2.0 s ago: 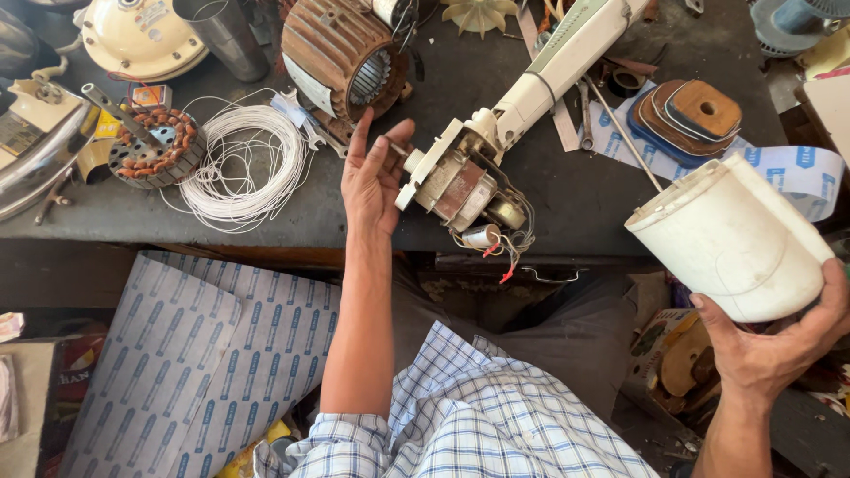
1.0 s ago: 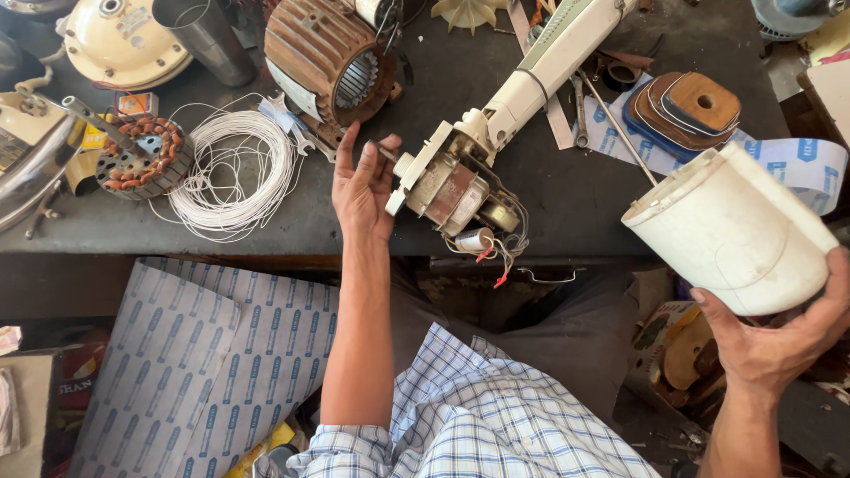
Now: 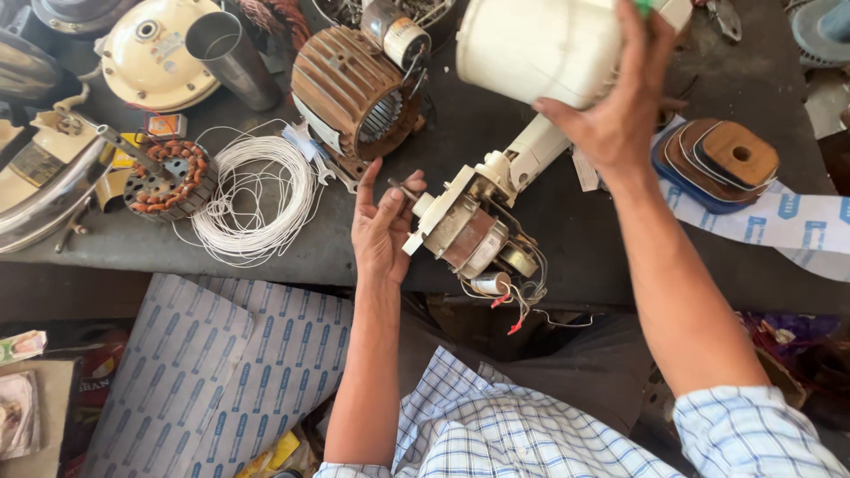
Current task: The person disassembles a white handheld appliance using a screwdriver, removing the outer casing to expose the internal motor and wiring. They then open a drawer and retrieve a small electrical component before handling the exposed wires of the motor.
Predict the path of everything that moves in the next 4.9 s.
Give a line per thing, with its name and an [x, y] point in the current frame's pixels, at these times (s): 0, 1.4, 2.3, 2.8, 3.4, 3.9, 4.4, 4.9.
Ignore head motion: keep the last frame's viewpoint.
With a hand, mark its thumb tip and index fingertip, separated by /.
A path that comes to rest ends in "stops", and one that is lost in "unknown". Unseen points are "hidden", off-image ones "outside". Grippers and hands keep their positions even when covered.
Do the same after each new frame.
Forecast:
white plastic motor casing: [542, 46] [494, 60] [494, 60] hidden hidden hidden hidden hidden
black smartphone: hidden hidden [518, 343] [507, 347] [562, 361] [586, 350] [603, 370] [603, 370]
folded orange banknote: hidden hidden hidden hidden [510, 348] [510, 348] [506, 355] [513, 367]
left hand: [397, 191]/[379, 162] [400, 184]/[379, 159] [393, 193]/[387, 162] [391, 196]/[384, 165] [391, 196]/[385, 164] [377, 236]/[344, 207] [437, 348]/[439, 325] [436, 346]/[441, 326]
right hand: [536, 108]/[629, 9] [600, 316]/[599, 311] [602, 465]/[592, 439] [530, 385]/[524, 326] [592, 396]/[579, 328] [626, 357]/[615, 318] [529, 366]/[519, 332] [534, 372]/[522, 341]

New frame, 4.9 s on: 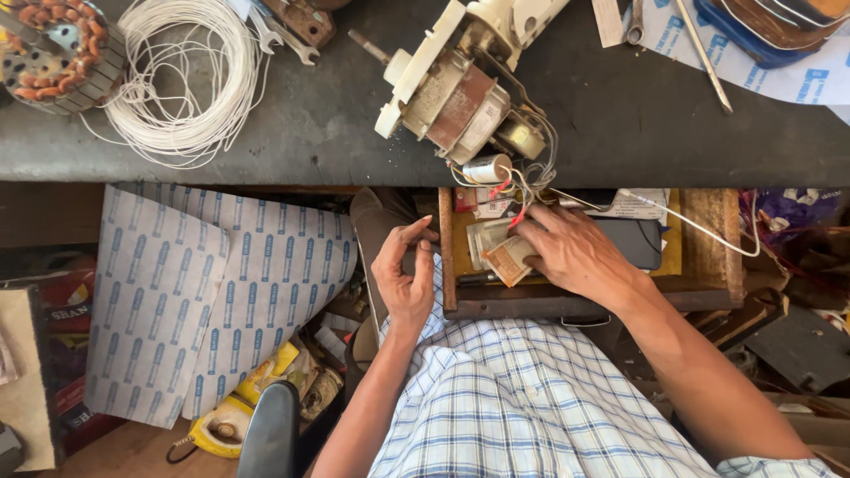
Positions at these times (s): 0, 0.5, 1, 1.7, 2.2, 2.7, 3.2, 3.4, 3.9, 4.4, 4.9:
folded greenish banknotes: [485, 243] [493, 249] [501, 257] [511, 261] [509, 262] [516, 255] [528, 245] [538, 235] [595, 226] [640, 223] [640, 223]
folded orange banknote: [510, 259] [521, 252] hidden hidden hidden hidden [527, 251] [535, 248] [540, 250] [527, 248] [496, 235]
left hand: [422, 241]/[427, 217] [421, 239]/[425, 219] [427, 246]/[431, 223] [490, 279]/[497, 227] [484, 278]/[493, 226] [486, 277]/[495, 224] [488, 280]/[507, 231] [496, 290]/[502, 245] [512, 310]/[492, 265] [496, 301]/[487, 272] [483, 296]/[481, 279]
right hand: [532, 263]/[520, 231] [538, 262]/[528, 235] [546, 272]/[526, 260] [541, 267]/[527, 251] [529, 267]/[530, 251] [529, 248]/[524, 236] [536, 234]/[532, 220] [543, 220]/[542, 214] [617, 215]/[623, 201] [553, 244]/[548, 225] [550, 233]/[541, 217]

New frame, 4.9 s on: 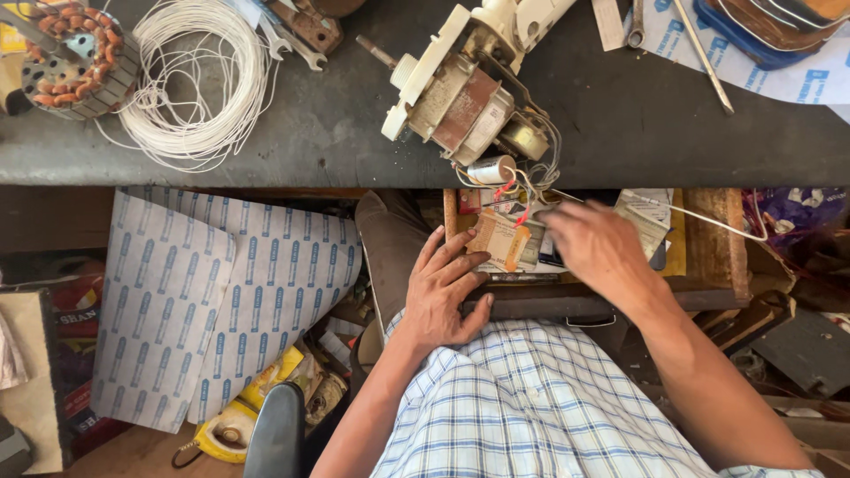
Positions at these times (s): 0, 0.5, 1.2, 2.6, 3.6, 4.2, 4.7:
wooden drawer: [594, 254] [594, 254] [590, 249] [583, 219] stops
bundle of grey wires: [552, 155] [552, 155] [552, 155] [552, 155] [545, 140] [562, 105] [562, 78]
left hand: [486, 296]/[484, 280] [480, 289]/[485, 277] [483, 286]/[473, 278] [490, 143]/[366, 45] [480, 136]/[360, 43] [486, 135]/[372, 44] [488, 136]/[374, 56]
right hand: [552, 233]/[543, 217] [550, 250]/[545, 221] [634, 247]/[632, 214] [609, 201]/[608, 189] [545, 111]/[538, 103] [564, 80]/[559, 74] [549, 58]/[539, 52]

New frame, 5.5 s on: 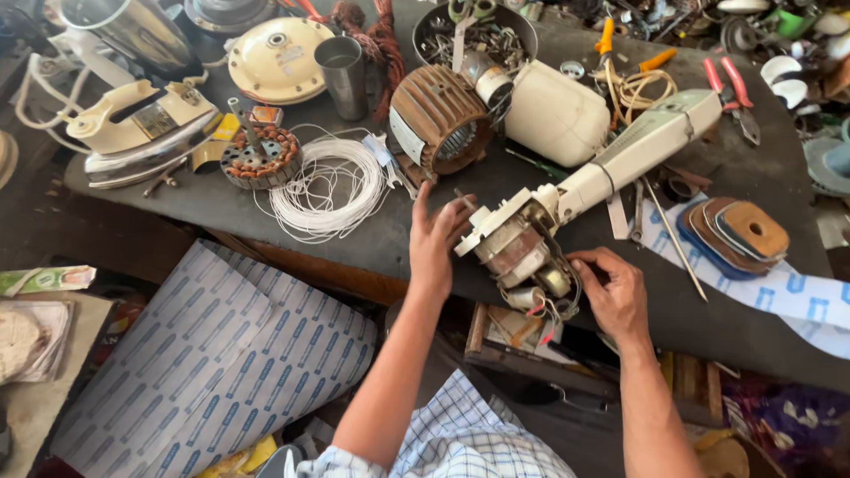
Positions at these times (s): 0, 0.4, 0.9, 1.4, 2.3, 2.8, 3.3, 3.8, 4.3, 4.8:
bundle of grey wires: [571, 279] [576, 282] [576, 282] [577, 283] [572, 281] [571, 284] [592, 297] [580, 333] [547, 377] [616, 306]
left hand: [449, 205]/[428, 181] [470, 191]/[445, 173] [469, 192]/[430, 180] [469, 195]/[428, 181] [462, 199]/[436, 178] stops
right hand: [575, 262]/[568, 256] [577, 261]/[572, 255] [577, 260]/[571, 253] [576, 260]/[571, 255] [574, 259]/[568, 254] [579, 262]/[571, 254] [592, 300]/[595, 284] [590, 341]/[594, 334] [548, 386]/[543, 383] [652, 301]/[659, 286]

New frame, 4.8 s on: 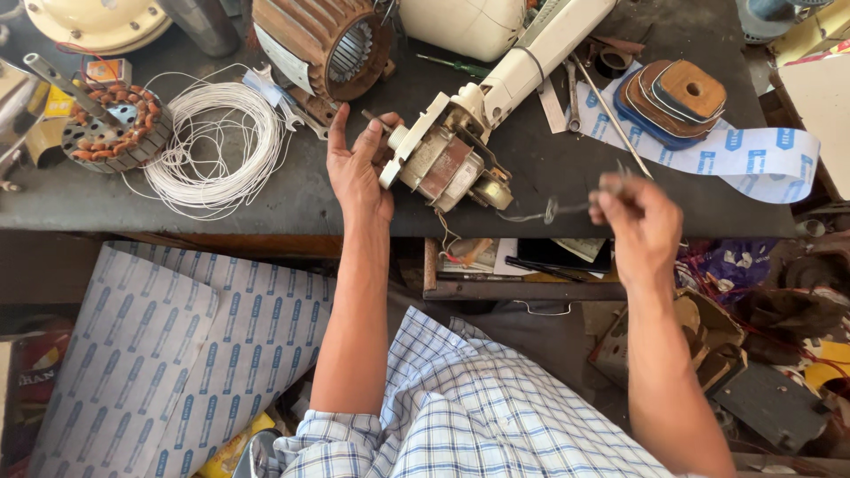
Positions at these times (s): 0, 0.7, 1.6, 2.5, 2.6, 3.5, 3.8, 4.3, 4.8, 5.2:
folded greenish banknotes: [580, 248] [580, 248] [573, 256] [607, 264] [647, 282] [606, 307] [596, 314] [582, 317] [567, 321] [524, 299]
small cylindrical capacitor with leads: hidden hidden hidden hidden hidden [412, 297] [413, 273] [410, 269] [412, 279] [410, 280]
bundle of grey wires: [564, 210] [538, 229] stops
left hand: [375, 122]/[346, 106] [375, 124]/[349, 106] [356, 145]/[331, 123] [483, 301]/[460, 239] [491, 307]/[473, 244] [405, 259]/[392, 217] [384, 259]/[379, 218] [393, 259]/[374, 215] [397, 269]/[375, 219] [394, 269]/[371, 220]
right hand: [599, 195]/[605, 178] [600, 231]/[597, 212] [564, 275]/[580, 249] [638, 285]/[632, 258] [666, 297]/[669, 272] [601, 310]/[612, 298] [606, 306]/[614, 293] [598, 297]/[602, 293] [579, 314]/[565, 320] [545, 288]/[528, 288]

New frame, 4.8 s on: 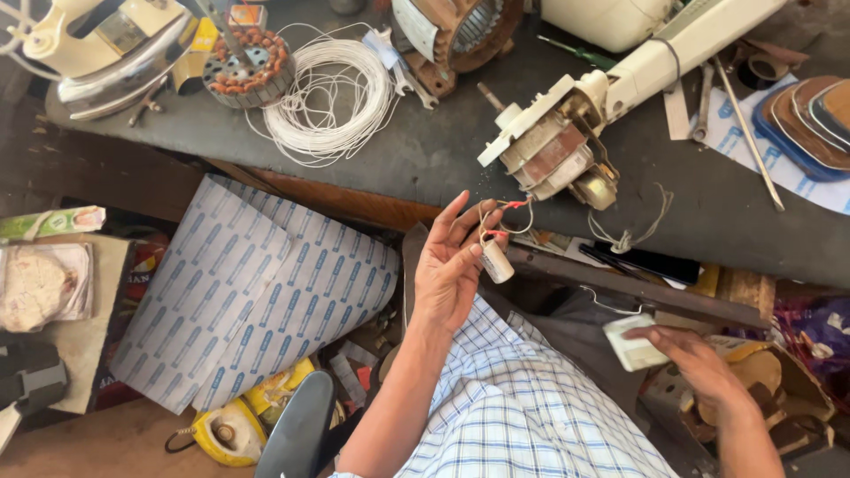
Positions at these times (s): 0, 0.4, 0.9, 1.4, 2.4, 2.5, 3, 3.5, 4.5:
wooden drawer: [631, 279] [631, 273] [633, 288] [628, 320] [638, 276] [653, 270] [706, 248] stops
folded greenish banknotes: [635, 343] [592, 310] [599, 344] [602, 404] [594, 357] [600, 346] [620, 325] [784, 302] [768, 291]
small cylindrical capacitor with leads: [495, 262] [492, 262] [488, 261] [495, 260] [496, 258] [501, 262] [514, 268] hidden hidden
left hand: [480, 249]/[466, 196] [477, 248]/[461, 197] [475, 249]/[462, 195] [482, 244]/[472, 194] [482, 249]/[473, 192] [487, 249]/[479, 192] [500, 254]/[491, 197] [536, 281]/[519, 203] [548, 248]/[525, 202]
right hand: [651, 338]/[632, 341] [617, 303]/[597, 300] [626, 332]/[612, 327] [631, 400]/[617, 387] [623, 345]/[602, 340] [630, 331]/[607, 326] [636, 318]/[616, 328] [827, 289]/[817, 279] [791, 282]/[782, 270]

